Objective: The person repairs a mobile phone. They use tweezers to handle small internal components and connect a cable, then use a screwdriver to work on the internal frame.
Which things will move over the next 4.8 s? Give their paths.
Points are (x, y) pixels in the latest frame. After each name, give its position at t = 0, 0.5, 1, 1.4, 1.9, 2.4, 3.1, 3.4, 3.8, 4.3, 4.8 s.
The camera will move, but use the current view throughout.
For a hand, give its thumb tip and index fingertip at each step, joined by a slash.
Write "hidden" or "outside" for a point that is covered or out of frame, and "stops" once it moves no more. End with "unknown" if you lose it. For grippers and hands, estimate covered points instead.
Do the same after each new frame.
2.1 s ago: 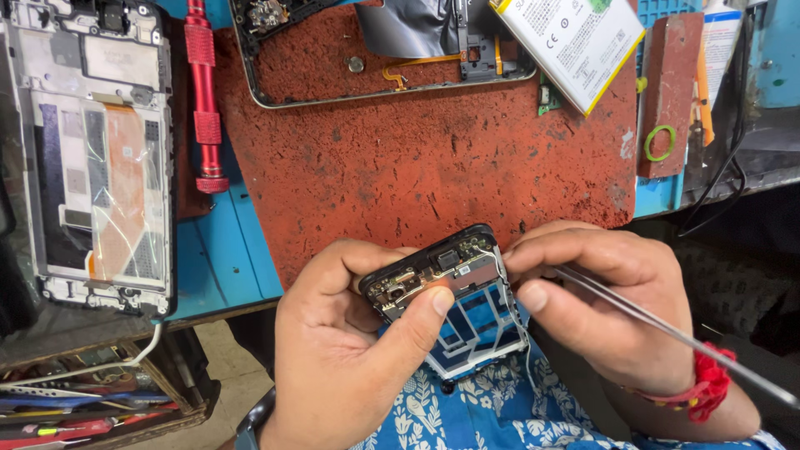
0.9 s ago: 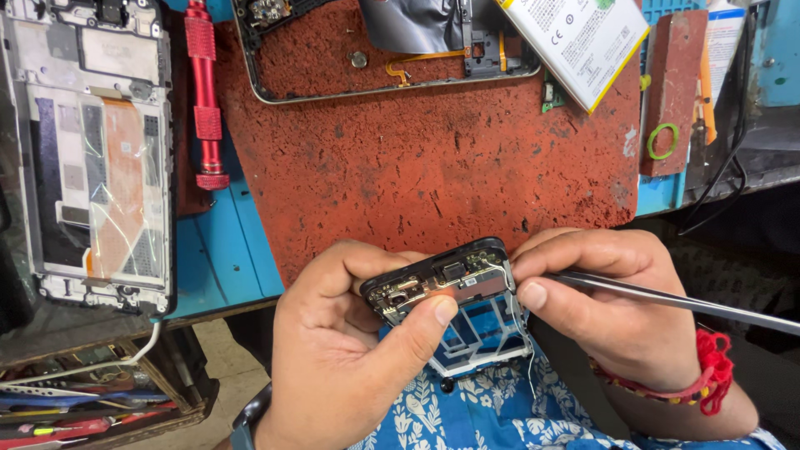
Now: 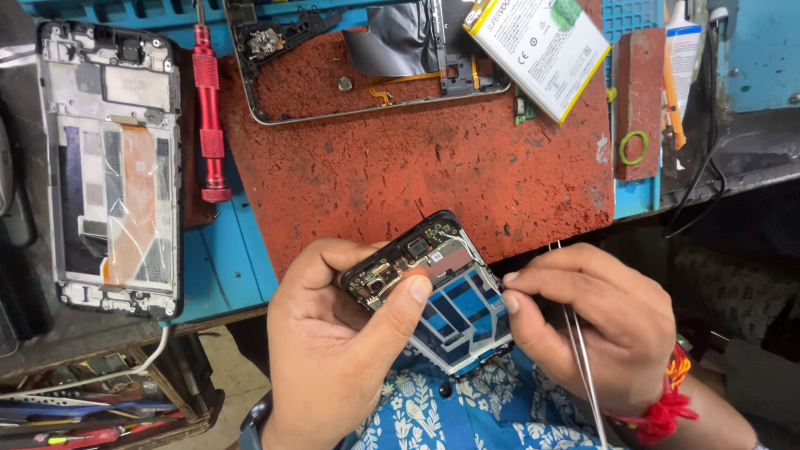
metal tweezers: (579, 347) (586, 358) (616, 337) (591, 362) (556, 364) (579, 343) (608, 342) (579, 350) (588, 344) (592, 346) (577, 351)
thin white antenna cable: (498, 288) (501, 280) (523, 258) (507, 293) (490, 288) (490, 277) (503, 311) (496, 304) (495, 304) (494, 305) (489, 299)
left hand: (413, 287)/(391, 271) (413, 288)/(390, 272) (417, 287)/(391, 273) (418, 288)/(393, 270) (416, 287)/(393, 272) (421, 292)/(398, 274) (416, 310)/(388, 277) (417, 307)/(389, 278) (414, 307)/(389, 281) stops
right hand: (509, 299)/(514, 279) (511, 286)/(525, 280) (550, 251)/(565, 255) (524, 306)/(535, 299) (495, 301)/(508, 294) (506, 279)/(513, 252) (530, 306)/(529, 277) (501, 316)/(514, 291) (513, 312)/(511, 286) (515, 313)/(511, 293) (503, 307)/(509, 285)

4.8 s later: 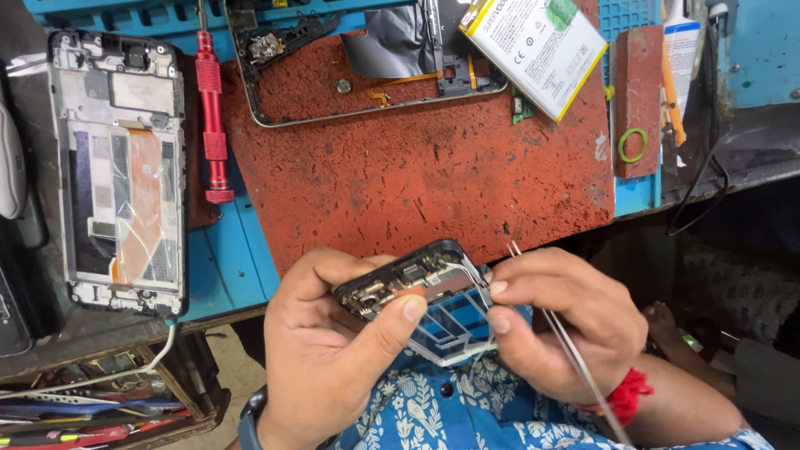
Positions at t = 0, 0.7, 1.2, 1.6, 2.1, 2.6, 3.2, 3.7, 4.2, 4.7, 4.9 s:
phone midframe with circuit board: (431, 304) (432, 284) (412, 287) (410, 292) (415, 279) (421, 278) (421, 274) stops
metal tweezers: (571, 350) (536, 333) (650, 319) (576, 287) (575, 280) (577, 281) (578, 291) (571, 310) (566, 333) (560, 351) (555, 356)
thin white antenna cable: (485, 300) (467, 247) (456, 292) (447, 292) (439, 324) (441, 324) (439, 333) stops
left hand: (406, 307)/(382, 283) (413, 289)/(386, 276) (397, 238)/(364, 241) (419, 211)/(373, 202) (429, 210)/(392, 190) (432, 211)/(396, 191) (434, 208)/(391, 187) (432, 204)/(392, 186) stops
right hand: (499, 308)/(504, 285) (470, 258)/(489, 219) (588, 245)/(575, 241) (493, 265)/(525, 268) (487, 249)/(515, 256) (487, 251)/(515, 258) (484, 261)/(511, 263) (481, 279)/(504, 280) (478, 300)/(503, 303) (475, 323)/(498, 325) (476, 332)/(498, 333)

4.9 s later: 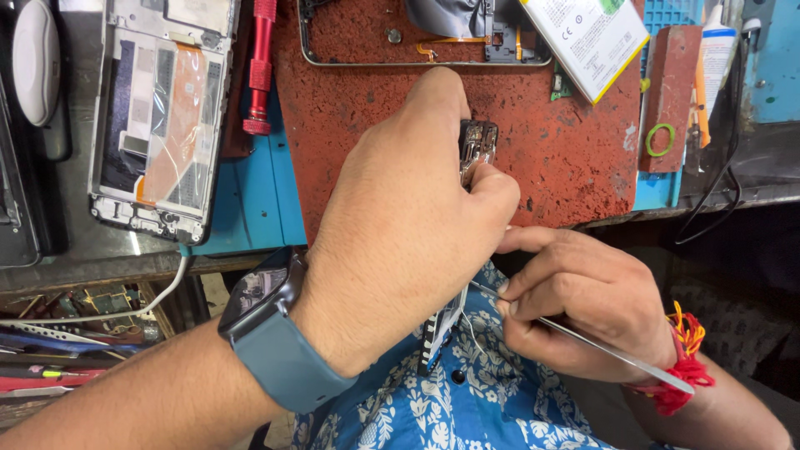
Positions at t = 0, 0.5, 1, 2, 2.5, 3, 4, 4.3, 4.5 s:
phone midframe with circuit board: (465, 233) (463, 233) (454, 256) (469, 283) (489, 295) (480, 318) (441, 228) (464, 202) (459, 190)
metal tweezers: (581, 336) (577, 352) (596, 351) (683, 264) (698, 275) (704, 402) (748, 250) (719, 254) (707, 257)
thin white antenna cable: (462, 307) (463, 305) (466, 294) (525, 313) hidden hidden (455, 269) (446, 236) (437, 229)
left hand: (484, 167)/(449, 140) (487, 163)/(453, 139) (482, 161)/(447, 134) (506, 260)/(489, 227) (525, 304)/(518, 282) (543, 340)/(540, 299) (527, 196)/(504, 139) (566, 169)/(576, 111) (562, 174)/(566, 97)
right hand: (501, 310)/(526, 309) (498, 323)/(521, 330) (518, 333)/(539, 336) (568, 275)/(548, 260) (579, 286)/(562, 258) (576, 311)/(592, 291) (675, 248)/(665, 211) (654, 252)/(647, 220) (645, 251)/(641, 222)

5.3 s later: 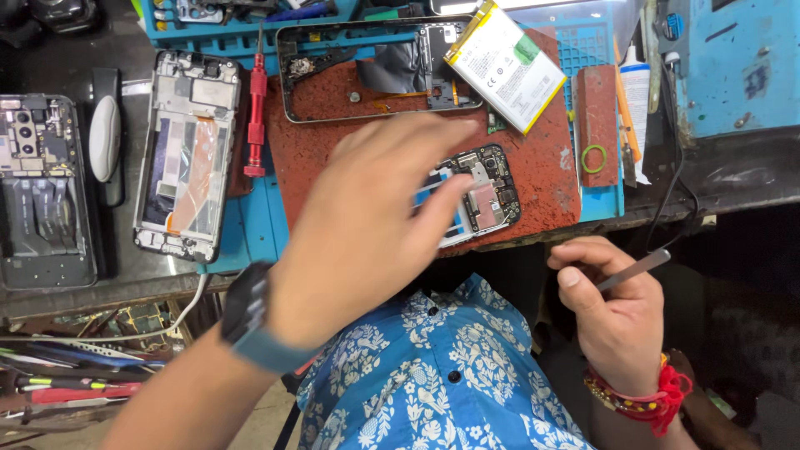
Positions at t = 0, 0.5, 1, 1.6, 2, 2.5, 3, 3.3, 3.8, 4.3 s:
phone midframe with circuit board: (452, 204) (452, 204) (452, 204) (452, 204) (452, 204) (375, 216) (379, 211) stops
metal tweezers: (621, 275) (626, 265) (449, 101) (327, 99) (343, 109) (447, 284) (402, 310) (400, 298) stops
left hand: (467, 183)/(469, 123) (327, 322)/(317, 308) (328, 330)/(315, 317) (290, 325)/(276, 313) (296, 309)/(270, 286) (325, 305)/(336, 281) (326, 305)/(336, 280) (330, 292)/(335, 277) stops
right hand: (564, 274)/(559, 256) (556, 259)/(560, 242) (409, 112)/(409, 86) (327, 109)/(333, 95) (323, 109)/(345, 103) (416, 291)/(417, 282) (371, 293)/(376, 292) (366, 285)/(373, 281) stops

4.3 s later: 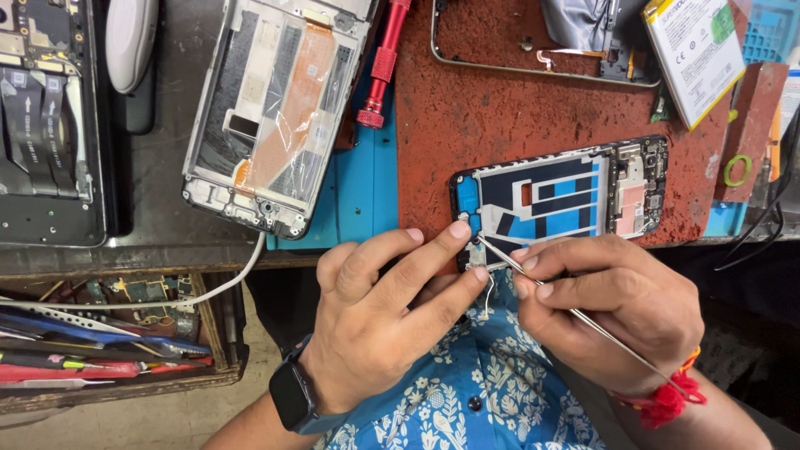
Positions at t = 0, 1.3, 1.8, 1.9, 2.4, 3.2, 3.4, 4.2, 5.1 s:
metal tweezers: (585, 319) (593, 321) (596, 312) (596, 311) (600, 322) (601, 312) (601, 310) (581, 333) (558, 333)
thin white antenna cable: (490, 285) (493, 269) (496, 267) (496, 267) (496, 268) (498, 268) (498, 267) (493, 270) (493, 271)
right hand: (513, 281)/(550, 288) (521, 292)/(552, 292) (520, 283)/(554, 286) (521, 283)/(553, 284) (527, 294)/(558, 298) (527, 283)/(562, 290) (527, 281)/(562, 290) (514, 305)/(543, 307) (500, 311)/(523, 310)

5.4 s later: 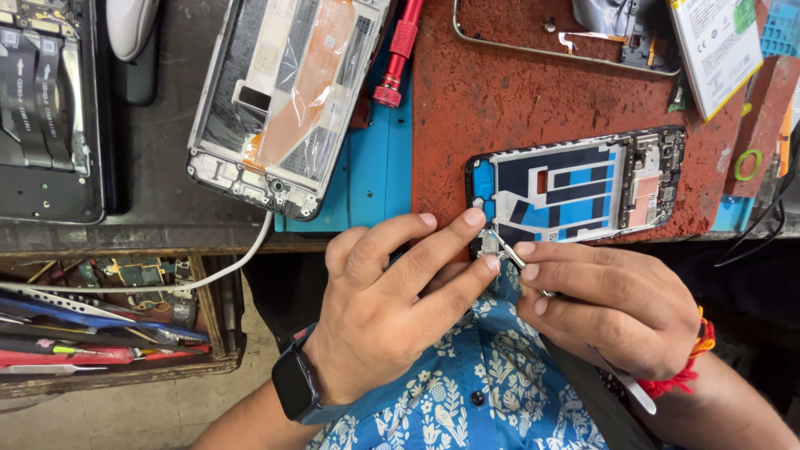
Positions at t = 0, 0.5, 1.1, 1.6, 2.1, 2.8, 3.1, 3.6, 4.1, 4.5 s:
metal tweezers: (572, 320) (577, 325) (617, 314) (617, 307) (608, 324) (582, 325) (575, 326) (577, 326) (578, 327) (583, 329)
left hand: (476, 278)/(489, 261) (462, 286)/(486, 259) (461, 278)/(484, 247) (462, 277)/(483, 248) (461, 278)/(481, 248) (459, 277)/(479, 249) (455, 277)/(479, 248) (458, 277)/(480, 247) (465, 269)/(484, 229) (475, 268)/(484, 230)
right hand: (511, 297)/(539, 297) (520, 306)/(537, 298) (537, 280)/(568, 286) (537, 273)/(570, 282) (534, 293)/(568, 302) (519, 301)/(549, 301) (516, 309)/(540, 300) (513, 307)/(537, 300) (515, 303)/(540, 300) (522, 302)/(550, 301)

